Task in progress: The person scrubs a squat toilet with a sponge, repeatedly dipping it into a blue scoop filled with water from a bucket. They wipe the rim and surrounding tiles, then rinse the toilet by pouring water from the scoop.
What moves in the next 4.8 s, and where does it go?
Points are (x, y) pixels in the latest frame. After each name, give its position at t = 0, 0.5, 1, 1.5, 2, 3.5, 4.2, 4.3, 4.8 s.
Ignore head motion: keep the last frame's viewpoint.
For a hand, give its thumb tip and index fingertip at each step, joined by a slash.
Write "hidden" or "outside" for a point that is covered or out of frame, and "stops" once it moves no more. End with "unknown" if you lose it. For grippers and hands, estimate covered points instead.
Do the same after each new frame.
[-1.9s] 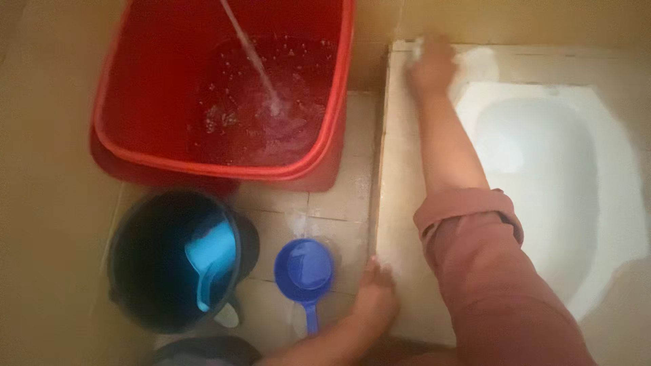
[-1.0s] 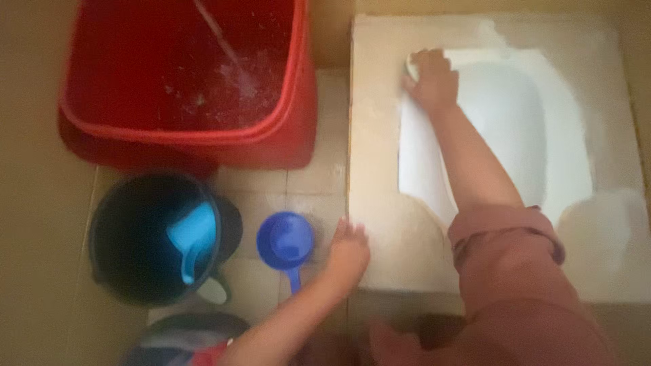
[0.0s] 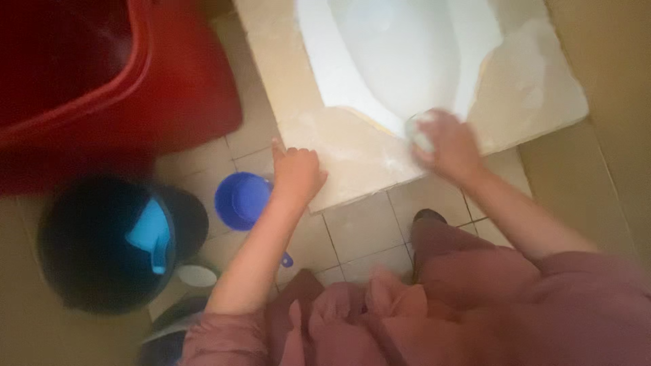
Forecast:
oval white scrub brush with green bristles: (424, 132) (491, 105) (468, 125) (516, 86) (483, 5) outside outside (305, 33) (304, 120)
left hand: (325, 173)/(310, 163) (348, 178)/(347, 147) (358, 195)/(365, 162) (358, 193)/(362, 157) (351, 157)/(339, 118) (327, 136)/(325, 114) (324, 136)/(322, 122) (329, 144)/(326, 120) (281, 158)/(269, 135)
right hand: (418, 144)/(422, 121) (472, 119)/(490, 103) (457, 134)/(474, 114) (496, 95)/(520, 72) (466, 19)/outside outside (293, 3)/outside (306, 52)/(296, 28) (303, 129)/(293, 110)

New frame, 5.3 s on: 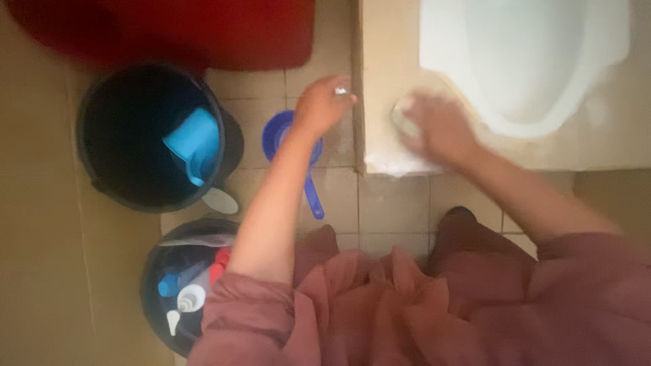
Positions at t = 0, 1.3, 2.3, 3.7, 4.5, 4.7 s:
oval white scrub brush with green bristles: (409, 118) (549, 139) (564, 108) (444, 60) (387, 89) (401, 53)
left hand: (355, 100)/(348, 79) (394, 120)/(403, 93) (404, 131)/(415, 105) (377, 133)/(380, 101) (359, 120)/(357, 92) (343, 114)/(343, 91)
right hand: (400, 131)/(403, 110) (527, 143)/(558, 127) (538, 116)/(566, 96) (427, 89)/(432, 61) (384, 89)/(388, 63) (390, 62)/(398, 37)

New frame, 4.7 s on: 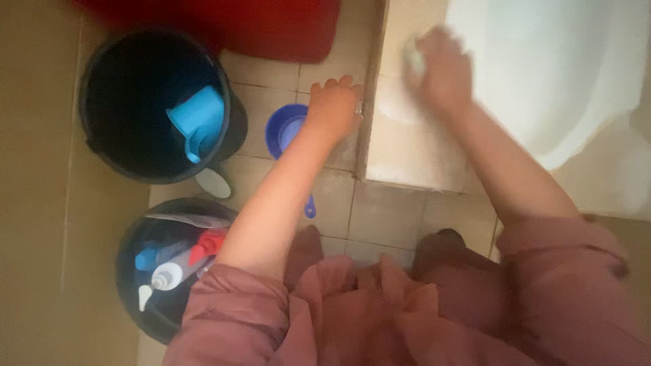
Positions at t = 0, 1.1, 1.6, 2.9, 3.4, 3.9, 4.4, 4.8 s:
oval white scrub brush with green bristles: (420, 61) (462, 131) (525, 159) (605, 90) outside outside outside (615, 90)
left hand: (355, 116)/(357, 93) (356, 110)/(362, 88) (373, 116)/(385, 85) (394, 134)/(416, 93) (391, 121)/(403, 103) (400, 110)/(412, 94) (403, 113)/(407, 101) (406, 103)/(413, 88)
right hand: (408, 69)/(419, 45) (430, 148)/(441, 129) (499, 168)/(523, 154) (585, 98)/(617, 80) (622, 45)/outside (632, 5)/outside outside (584, 102)/(620, 79)

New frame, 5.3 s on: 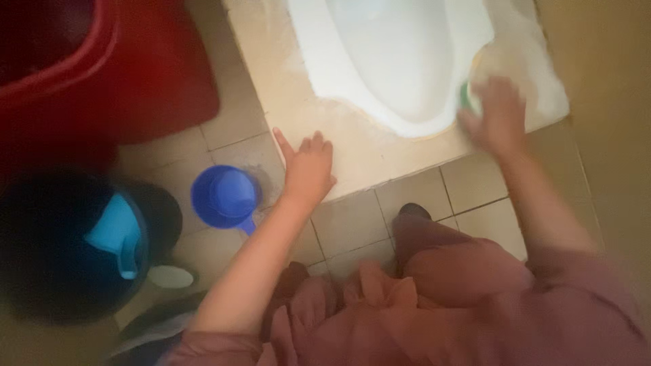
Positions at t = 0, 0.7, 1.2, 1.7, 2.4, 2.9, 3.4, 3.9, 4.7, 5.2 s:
oval white scrub brush with green bristles: (475, 98) (320, 106) (293, 126) (290, 68) (320, 59) (317, 83) (306, 144) (275, 119) stops
dark blue long-handled water scoop: (223, 197) (223, 197) (223, 197) (223, 197) (223, 197) (223, 197) (223, 197) (213, 199) (231, 182) (232, 172)
left hand: (331, 179)/(323, 153) (272, 165)/(253, 135) (254, 160)/(243, 135) (266, 162)/(252, 137) (276, 168)/(261, 136) (278, 166)/(265, 135) (231, 170)/(219, 152) (230, 211)/(229, 208) (219, 185)/(223, 187) (217, 175)/(222, 179)
right hand: (460, 115)/(474, 89) (315, 123)/(312, 100) (286, 140)/(284, 121) (285, 86)/(279, 62) (316, 78)/(307, 50) (312, 107)/(305, 82) (303, 164)/(296, 138) (216, 210)/(216, 208) (221, 196)/(224, 186) (206, 192)/(212, 185)

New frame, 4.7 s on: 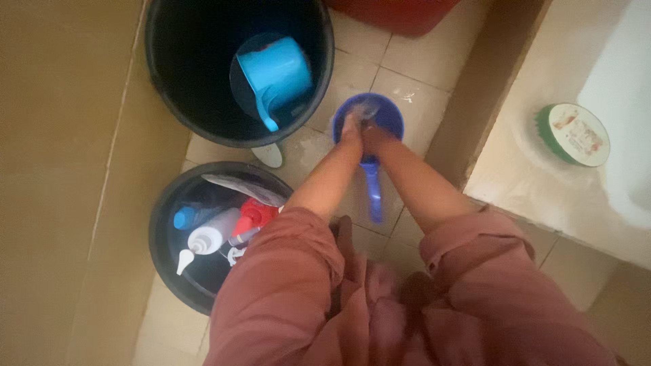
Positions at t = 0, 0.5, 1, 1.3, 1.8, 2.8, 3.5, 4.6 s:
oval white scrub brush with green bristles: (575, 134) (575, 134) (575, 134) (575, 134) (575, 134) outside outside outside
left hand: (368, 123)/(364, 126) (373, 112)/(368, 118) (360, 119)/(367, 124) (387, 116)/(399, 120) outside/(633, 142) (551, 160)/(544, 146) (536, 181)/(538, 161) unknown
right hand: (363, 134)/(369, 127) (364, 122)/(369, 119) (389, 110)/(379, 103) (414, 120)/(407, 114) outside (633, 186)/outside (637, 226)/(645, 201) outside

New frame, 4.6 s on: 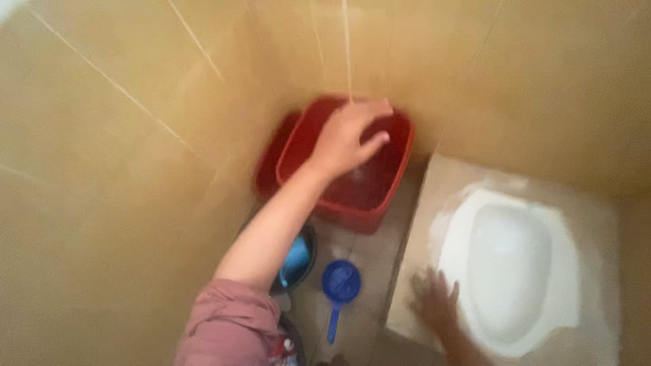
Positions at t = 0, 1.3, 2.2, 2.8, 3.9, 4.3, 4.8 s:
oval white scrub brush with green bristles: (425, 288) (411, 209) (424, 212) (426, 212) (385, 297) (436, 284) (450, 292)
right hand: (409, 299)/(416, 272) (466, 340)/(503, 286) (417, 243)/(420, 218) (420, 226)/(420, 209) (384, 304)/(388, 288) (429, 294)/(429, 278) (438, 303)/(438, 285)

